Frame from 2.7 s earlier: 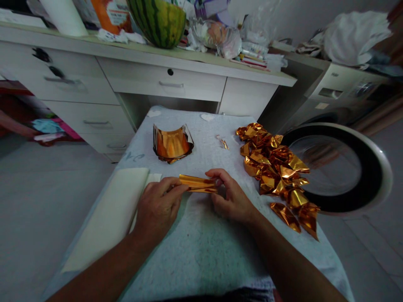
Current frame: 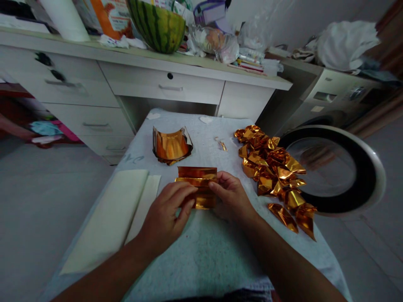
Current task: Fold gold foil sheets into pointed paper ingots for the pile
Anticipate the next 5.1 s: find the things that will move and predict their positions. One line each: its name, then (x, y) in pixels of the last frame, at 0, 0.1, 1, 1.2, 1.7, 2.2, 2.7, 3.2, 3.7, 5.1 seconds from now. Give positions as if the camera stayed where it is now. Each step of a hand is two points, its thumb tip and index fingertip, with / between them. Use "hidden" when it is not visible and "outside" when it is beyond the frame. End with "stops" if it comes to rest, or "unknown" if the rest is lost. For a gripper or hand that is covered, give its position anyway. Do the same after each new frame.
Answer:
gold foil sheet with white backing: (198, 186) (197, 187) (192, 182) (194, 189) (200, 195) (200, 198) (199, 199) (201, 199) (202, 199) (197, 192)
left hand: (189, 199)/(196, 190) (194, 201)/(201, 188) (179, 184)/(181, 184) (182, 186)/(179, 178) (183, 193)/(191, 188) (186, 195)/(192, 194) (191, 203)/(200, 198) (193, 206)/(200, 200) (198, 215)/(200, 201) (186, 199)/(189, 179)
right hand: (209, 184)/(210, 184) (205, 188)/(205, 185) (208, 185)/(206, 181) (209, 183)/(212, 186) (211, 182)/(213, 184) (213, 188)/(215, 177) (205, 216)/(205, 196) (213, 214)/(204, 196) (212, 216)/(203, 198) (205, 191)/(205, 192)

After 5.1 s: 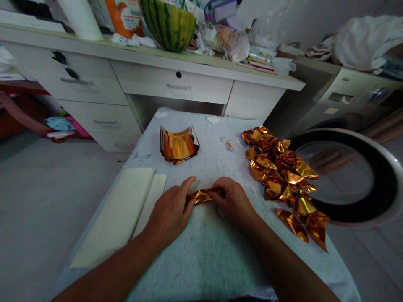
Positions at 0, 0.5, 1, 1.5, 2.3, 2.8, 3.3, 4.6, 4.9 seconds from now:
left hand: (191, 200)/(195, 180) (191, 197)/(189, 180) (190, 197)/(187, 190) (190, 197)/(191, 190) (190, 197)/(193, 192) (192, 197)/(191, 193) (191, 196)/(190, 200) (191, 197)/(189, 190) (190, 197)/(189, 191)

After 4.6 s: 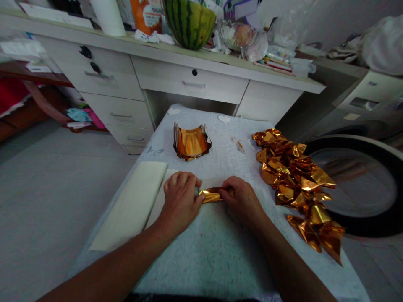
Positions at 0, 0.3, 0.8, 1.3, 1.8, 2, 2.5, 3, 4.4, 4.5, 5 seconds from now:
gold foil sheet with white backing: (211, 191) (211, 191) (213, 192) (213, 190) (214, 190) (215, 191) (210, 191) (208, 191) (215, 191) (214, 190) (221, 177)
left hand: (200, 194)/(200, 188) (199, 194)/(199, 188) (202, 193)/(208, 192) (206, 208)/(210, 205) (216, 227)/(215, 200) (216, 228)/(215, 201) (213, 225)/(211, 203) (204, 224)/(206, 203) (202, 223)/(205, 205) (202, 223)/(206, 205) (209, 188)/(203, 169)
right hand: (221, 190)/(222, 193) (221, 190)/(222, 193) (222, 191)/(223, 194) (225, 190)/(226, 184) (232, 187)/(231, 178) (234, 185)/(232, 178) (220, 194)/(216, 194) (207, 197)/(216, 193) (227, 186)/(231, 187) (227, 189)/(231, 186) (232, 181)/(237, 178)

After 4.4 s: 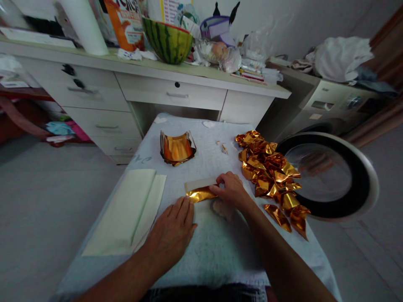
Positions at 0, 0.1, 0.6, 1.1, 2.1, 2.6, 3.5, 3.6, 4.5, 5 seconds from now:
gold foil sheet with white backing: (201, 191) (201, 190) (205, 178) (201, 175) (197, 180) (198, 189) (201, 189) stops
left hand: (190, 221)/(193, 205) (191, 221)/(194, 205) (195, 188)/(188, 172) (192, 173)/(191, 171) (190, 175)/(192, 173) (192, 186)/(199, 189) (195, 190)/(200, 191) stops
right hand: (212, 185)/(217, 186) (213, 188)/(216, 185) (214, 180)/(219, 177) (215, 177)/(220, 164) (206, 192)/(200, 195) (206, 199)/(203, 199) (191, 225)/(191, 229) (188, 230)/(187, 230) (204, 189)/(204, 193) (223, 156)/(224, 158)

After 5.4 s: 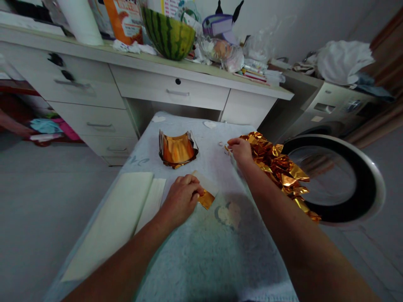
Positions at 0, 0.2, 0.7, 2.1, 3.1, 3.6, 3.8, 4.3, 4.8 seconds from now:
left hand: (196, 194)/(203, 197) (195, 194)/(202, 197) (195, 194)/(202, 197) (197, 203)/(201, 204) (198, 196)/(198, 203) (197, 197)/(196, 203) (197, 197)/(196, 203) (197, 197)/(197, 200) (193, 197)/(202, 197)
right hand: (230, 146)/(227, 144) (232, 144)/(228, 144) (223, 152)/(221, 149) (208, 206)/(207, 206) (207, 196)/(209, 200) (206, 198)/(211, 201) (207, 198)/(211, 201) (209, 198)/(211, 196) (207, 197)/(204, 197)

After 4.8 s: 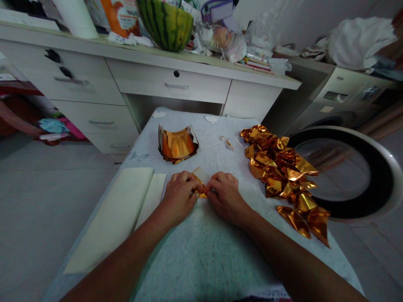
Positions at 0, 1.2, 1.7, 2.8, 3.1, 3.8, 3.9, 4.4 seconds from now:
gold foil sheet with white backing: (201, 185) (202, 186) (202, 185) (200, 178) (195, 171) (209, 188) (208, 190) (207, 203)
left hand: (194, 193)/(203, 192) (196, 194)/(203, 192) (203, 192)/(203, 192) (202, 187)/(192, 158) (202, 179)/(196, 167) (202, 180)/(197, 166) (203, 183)/(200, 169) (199, 193)/(208, 186)
right hand: (209, 192)/(206, 193) (215, 195)/(218, 180) (209, 193)/(210, 180) (216, 189)/(214, 170) (215, 186)/(219, 165) (218, 179)/(219, 173) (217, 181)/(221, 171) (211, 188)/(210, 185)

